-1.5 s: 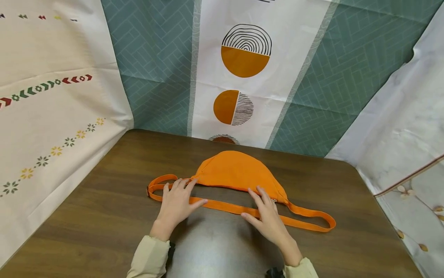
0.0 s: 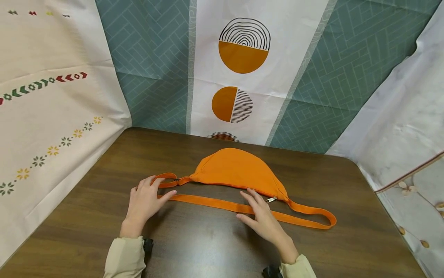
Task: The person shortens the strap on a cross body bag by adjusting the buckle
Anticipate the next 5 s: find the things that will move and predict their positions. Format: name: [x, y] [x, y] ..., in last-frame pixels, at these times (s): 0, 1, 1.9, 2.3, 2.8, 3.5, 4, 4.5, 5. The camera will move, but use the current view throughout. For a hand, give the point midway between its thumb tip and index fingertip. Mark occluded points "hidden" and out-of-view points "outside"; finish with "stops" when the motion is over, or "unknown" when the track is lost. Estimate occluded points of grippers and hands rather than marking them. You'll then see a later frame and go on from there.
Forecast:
left hand: [166, 186] [153, 194] [154, 197] [163, 196] [176, 194] [196, 194] [207, 198] [213, 200] [218, 199]
right hand: [237, 204] [231, 208] [231, 208] [231, 208] [229, 208] [221, 201] [218, 195] [217, 197] [222, 203]

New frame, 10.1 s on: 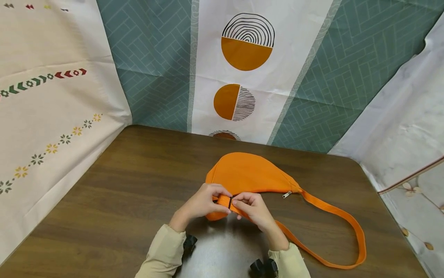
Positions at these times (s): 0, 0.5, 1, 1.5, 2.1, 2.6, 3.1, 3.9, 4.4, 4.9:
left hand: [230, 206] [229, 207] [228, 202] [229, 206] [226, 202] [224, 205] [227, 206] [226, 199] [224, 198] [218, 196]

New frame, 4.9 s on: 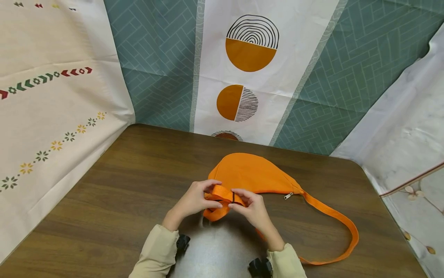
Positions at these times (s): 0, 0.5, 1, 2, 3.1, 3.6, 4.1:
left hand: [221, 195] [215, 195] [213, 198] [216, 211] [217, 200] [210, 198] [206, 198]

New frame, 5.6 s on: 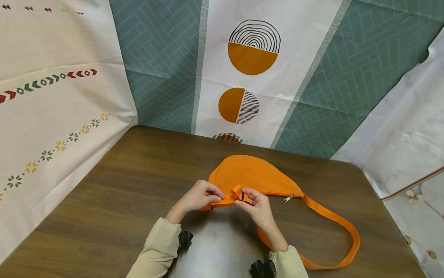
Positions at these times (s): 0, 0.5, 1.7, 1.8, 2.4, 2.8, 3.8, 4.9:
left hand: [220, 200] [206, 195] [211, 194] [214, 194] [225, 192] [235, 199] [236, 205] [236, 203]

